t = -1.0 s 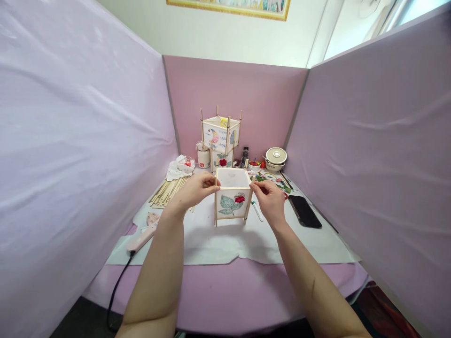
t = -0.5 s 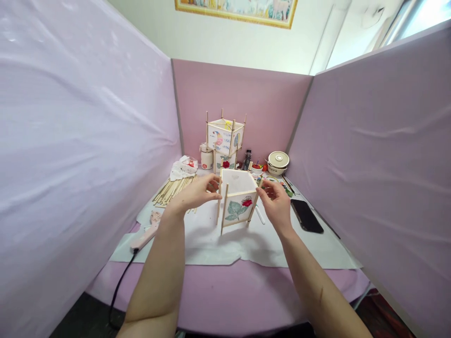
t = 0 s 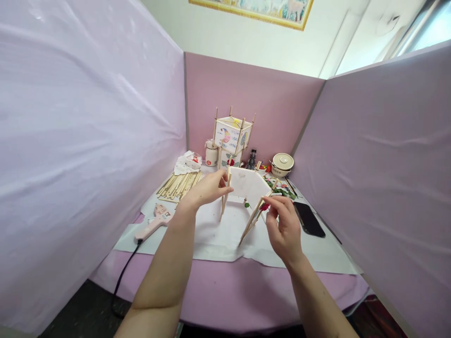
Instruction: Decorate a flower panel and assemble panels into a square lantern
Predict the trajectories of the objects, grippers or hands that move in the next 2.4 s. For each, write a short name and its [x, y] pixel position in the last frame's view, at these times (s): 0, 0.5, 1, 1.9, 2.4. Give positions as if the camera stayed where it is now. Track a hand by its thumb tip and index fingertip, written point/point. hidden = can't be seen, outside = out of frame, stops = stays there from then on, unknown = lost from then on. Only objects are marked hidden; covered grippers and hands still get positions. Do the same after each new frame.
square paper lantern with rose and yellow flower panels: [245, 199] [246, 197] [253, 194] [253, 194] [249, 186]
left hand: [233, 189]/[228, 184] [238, 192]/[239, 194] [247, 194]/[246, 198] [252, 187]/[245, 194] [252, 181]/[246, 188]
right hand: [268, 210]/[262, 197] [247, 195]/[245, 193] [253, 202]/[254, 187] [257, 204]/[249, 188] [296, 183]/[291, 179]

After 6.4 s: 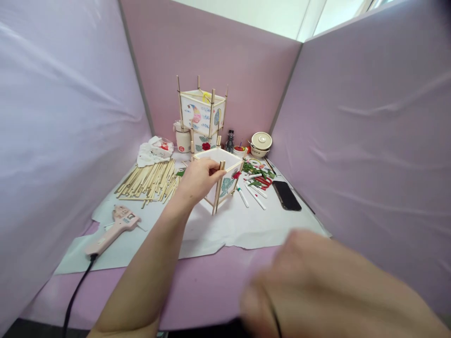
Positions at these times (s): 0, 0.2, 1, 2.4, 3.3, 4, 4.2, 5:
small black elastic band: hidden [241, 171] [219, 171] [222, 171] [220, 169] [218, 171] [216, 170] hidden
left hand: [225, 171]/[216, 180] [224, 172]/[216, 180] [219, 178]/[222, 171] [219, 178]/[222, 172] [218, 168]/[220, 169] [208, 198]/[207, 197] [210, 214]/[212, 212] [209, 208]/[209, 206]

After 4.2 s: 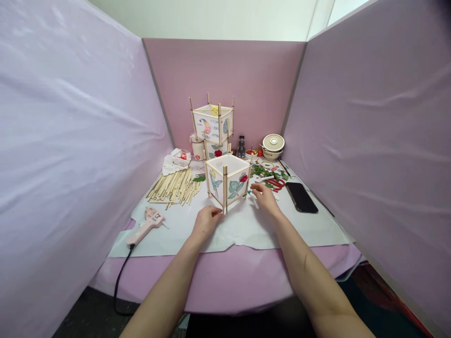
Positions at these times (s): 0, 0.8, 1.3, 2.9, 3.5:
left hand: [221, 214]/[223, 213] [220, 210]/[220, 208] [217, 206]/[217, 209] [210, 208]/[212, 210] [211, 207]/[212, 211]
right hand: [254, 189]/[250, 185] [251, 198]/[245, 197] [248, 199]/[242, 198] [237, 160]/[240, 163] [224, 145]/[221, 142]

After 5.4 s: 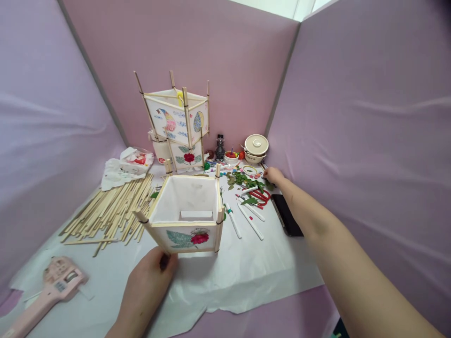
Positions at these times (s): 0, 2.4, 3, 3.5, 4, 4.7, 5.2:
square paper lantern with rose and yellow flower panels: [185, 215] [211, 219] [204, 211] [183, 236] [174, 268] [170, 274] [180, 279]
small black elastic band: hidden hidden [232, 283] [235, 291] [235, 317] [245, 320] [222, 314]
left hand: [174, 254]/[172, 261] [197, 277]/[197, 275] [228, 272]/[230, 272] [225, 301]/[228, 287] [203, 308]/[207, 312] [203, 306]/[203, 311] [218, 326]/[216, 314]

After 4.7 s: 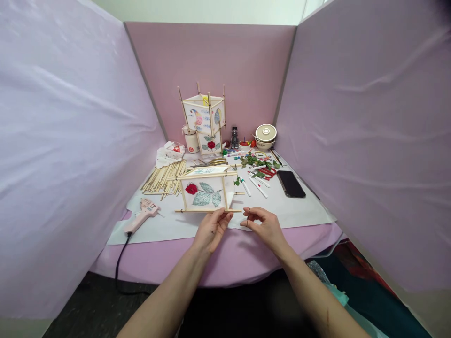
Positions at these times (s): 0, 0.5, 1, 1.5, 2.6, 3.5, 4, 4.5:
square paper lantern with rose and yellow flower panels: [207, 191] [212, 193] [209, 191] [207, 190] [215, 168] [232, 179] [231, 171] [231, 170]
small black elastic band: [247, 218] [235, 217] [231, 221] [236, 216] hidden hidden hidden hidden
left hand: [225, 208]/[224, 209] [232, 212]/[232, 213] [231, 208]/[230, 211] [226, 211]/[226, 213] [212, 194]/[212, 192] [214, 204]/[216, 204] [217, 203]/[219, 206] [218, 202]/[221, 203]
right hand: [242, 221]/[243, 212] [235, 215]/[237, 218] [232, 222]/[224, 222] [240, 220]/[241, 223] [254, 188]/[256, 180] [251, 201]/[247, 199] [250, 201]/[247, 199] [220, 198]/[218, 203]

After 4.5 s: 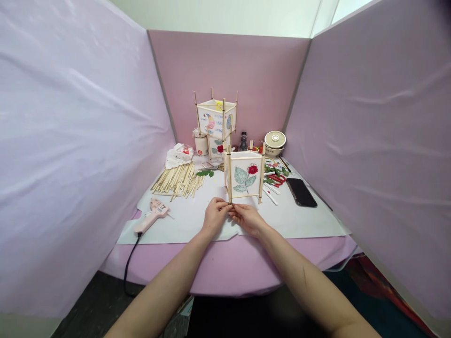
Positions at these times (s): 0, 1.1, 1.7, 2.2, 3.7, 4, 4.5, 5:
square paper lantern with rose and yellow flower panels: [245, 175] [244, 173] [243, 174] [243, 175] [247, 185] [247, 182] [228, 175] [239, 177]
left hand: [230, 206]/[233, 208] [237, 206]/[240, 203] [238, 200]/[237, 204] [238, 201]/[236, 207] [229, 213]/[229, 214] [231, 212]/[233, 215] [210, 198]/[211, 193] [230, 206]/[228, 207]
right hand: [234, 203]/[231, 208] [235, 205]/[234, 215] [232, 208]/[230, 217] [232, 209]/[229, 217] [270, 196]/[272, 195] [261, 198]/[259, 198] [247, 179]/[244, 176] [232, 212]/[228, 208]

